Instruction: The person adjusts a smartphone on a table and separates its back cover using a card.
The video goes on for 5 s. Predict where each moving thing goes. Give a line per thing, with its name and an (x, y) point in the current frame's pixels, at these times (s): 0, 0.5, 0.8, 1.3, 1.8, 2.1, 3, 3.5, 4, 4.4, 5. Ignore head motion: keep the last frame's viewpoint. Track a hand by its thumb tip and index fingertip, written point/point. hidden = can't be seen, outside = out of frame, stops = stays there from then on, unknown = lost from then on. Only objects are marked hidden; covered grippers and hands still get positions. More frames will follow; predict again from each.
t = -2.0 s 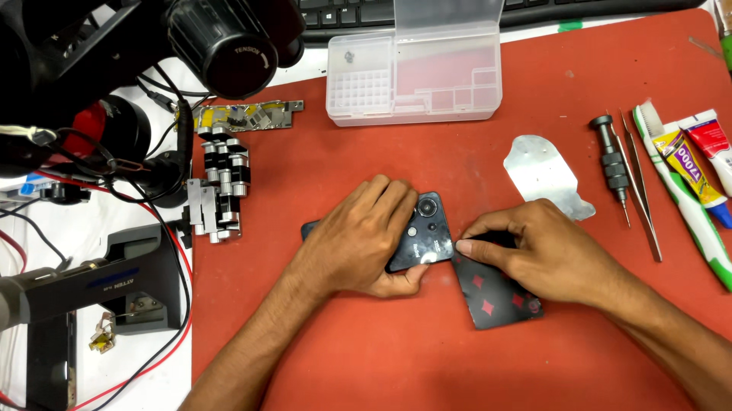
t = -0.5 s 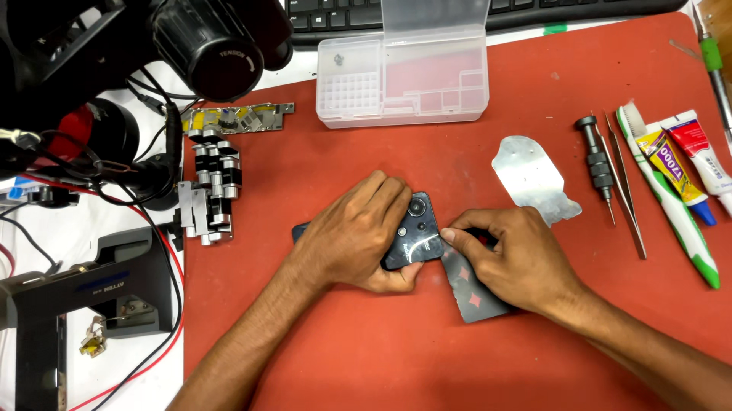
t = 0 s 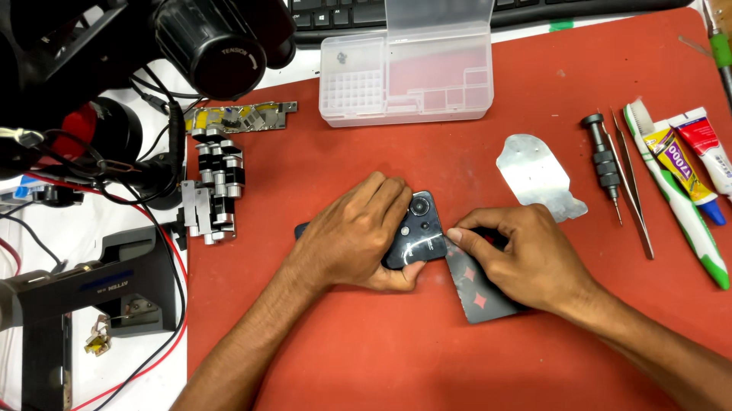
black playing card with red diamonds: (486, 275) (481, 278) (483, 275) (478, 271) (479, 272) (480, 269) (505, 251) (490, 240) (479, 223) (489, 236) (501, 251)
right hand: (454, 230)/(453, 245) (448, 232)/(446, 247) (452, 230)/(448, 243) (451, 227)/(441, 240) (455, 224)/(446, 238) (456, 224)/(445, 240) (473, 217)/(467, 227) (469, 230)/(485, 206) (480, 206)/(483, 193) (486, 232)/(467, 200) (470, 227)/(461, 223)

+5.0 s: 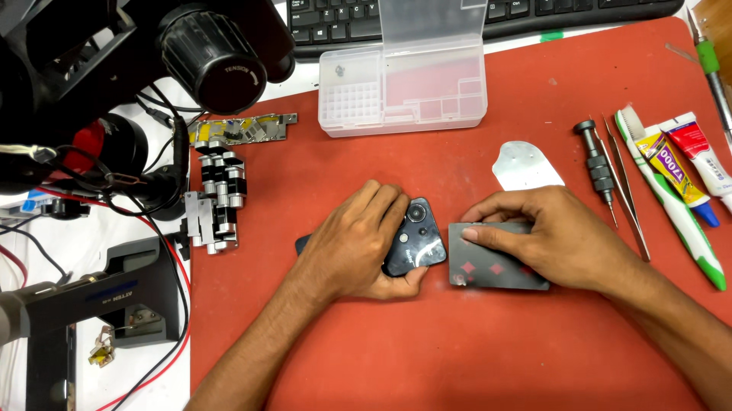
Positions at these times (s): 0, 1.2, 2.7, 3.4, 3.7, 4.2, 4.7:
black playing card with red diamonds: (499, 256) (498, 288) (488, 285) stops
left hand: (426, 264)/(407, 206) (425, 280)/(416, 219) (434, 288)/(419, 225) stops
right hand: (467, 233)/(459, 229) (455, 266)/(458, 278) (444, 255)/(454, 278) (443, 254)/(449, 272) (443, 254)/(448, 270) (450, 253)/(453, 271) (448, 256)/(447, 268)

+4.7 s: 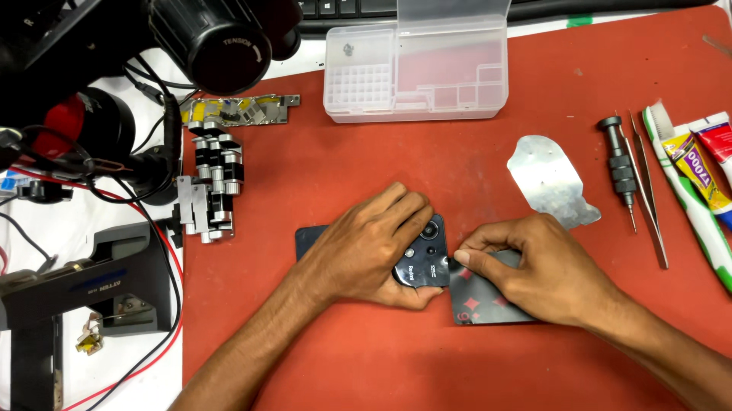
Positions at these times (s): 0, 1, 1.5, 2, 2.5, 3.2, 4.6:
black playing card with red diamonds: (501, 288) (494, 290) (498, 291) (490, 290) (493, 292) (493, 289) (486, 292)
right hand: (457, 255)/(455, 267) (452, 255)/(459, 273) (452, 255)/(473, 282) (453, 253)/(459, 275) (454, 252)/(460, 276) (453, 251)/(459, 273) (454, 249)/(454, 265)

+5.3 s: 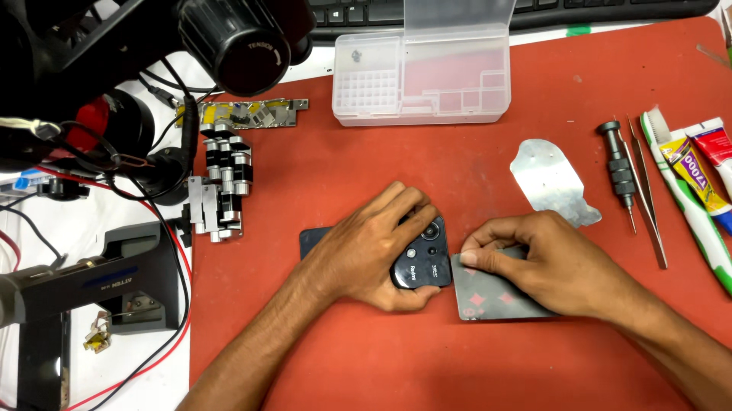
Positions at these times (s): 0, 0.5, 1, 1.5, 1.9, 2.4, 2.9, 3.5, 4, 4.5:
black playing card with red diamonds: (504, 283) (502, 278) (500, 295) (492, 292) (488, 291) stops
left hand: (434, 289)/(432, 225) (435, 277)/(425, 210) (436, 275)/(424, 210) (434, 280)/(426, 219) (432, 287)/(428, 220) (432, 285)/(424, 226) stops
right hand: (466, 253)/(459, 262) (473, 261)/(477, 221) (465, 264)/(463, 272) (463, 255)/(457, 264) (458, 249)/(460, 264) (458, 248)/(454, 264) (452, 248)/(452, 266) (450, 245)/(449, 264) stops

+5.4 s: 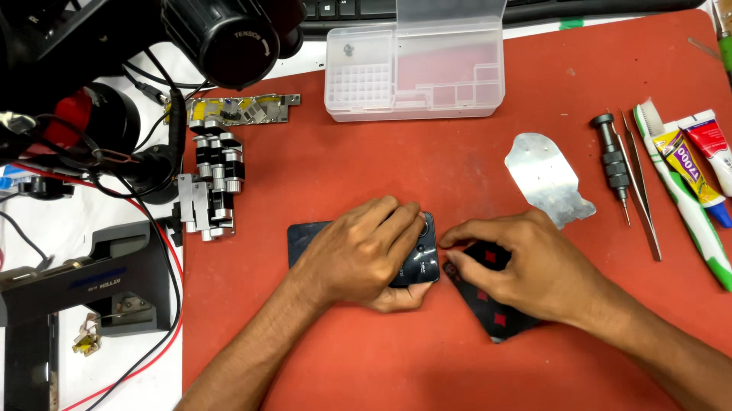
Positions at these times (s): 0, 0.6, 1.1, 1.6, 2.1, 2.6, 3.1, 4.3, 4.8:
black playing card with red diamonds: (495, 290) (492, 291) (500, 276) (484, 267) (505, 257) (494, 280) stops
left hand: (433, 270)/(421, 220) (433, 283)/(420, 225) (433, 273)/(415, 224) (428, 272)/(430, 210) (438, 262)/(387, 202) (440, 267)/(402, 199) (440, 277)/(411, 204) (444, 275)/(407, 203) (446, 280)/(411, 208)
right hand: (453, 253)/(441, 248) (439, 253)/(442, 255) (467, 229)/(458, 239) (464, 243)/(464, 225) (470, 234)/(460, 233) (454, 243)/(450, 255) (447, 234)/(449, 253) stops

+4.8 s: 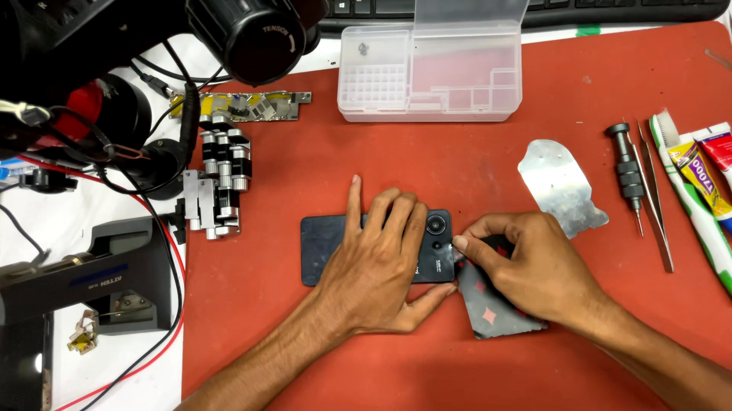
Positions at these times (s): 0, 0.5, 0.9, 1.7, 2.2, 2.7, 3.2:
dark smartphone: (377, 249) (376, 248) (378, 246) (388, 257) (393, 260) (436, 265) (575, 311)
black playing card with red diamonds: (500, 288) (496, 287) (501, 281) (521, 285) (546, 275) (553, 275) (678, 353)
left hand: (456, 286)/(423, 212) (454, 286)/(430, 212) (447, 287)/(431, 209) (404, 295)/(390, 221) (409, 297)/(388, 225) (452, 304)/(445, 239) (535, 326)/(537, 260)
right hand: (459, 237)/(459, 259) (457, 237)/(461, 259) (453, 235)/(456, 255) (470, 256)/(468, 263) (491, 252)/(481, 252) (513, 241)/(509, 235) (646, 307)/(640, 300)

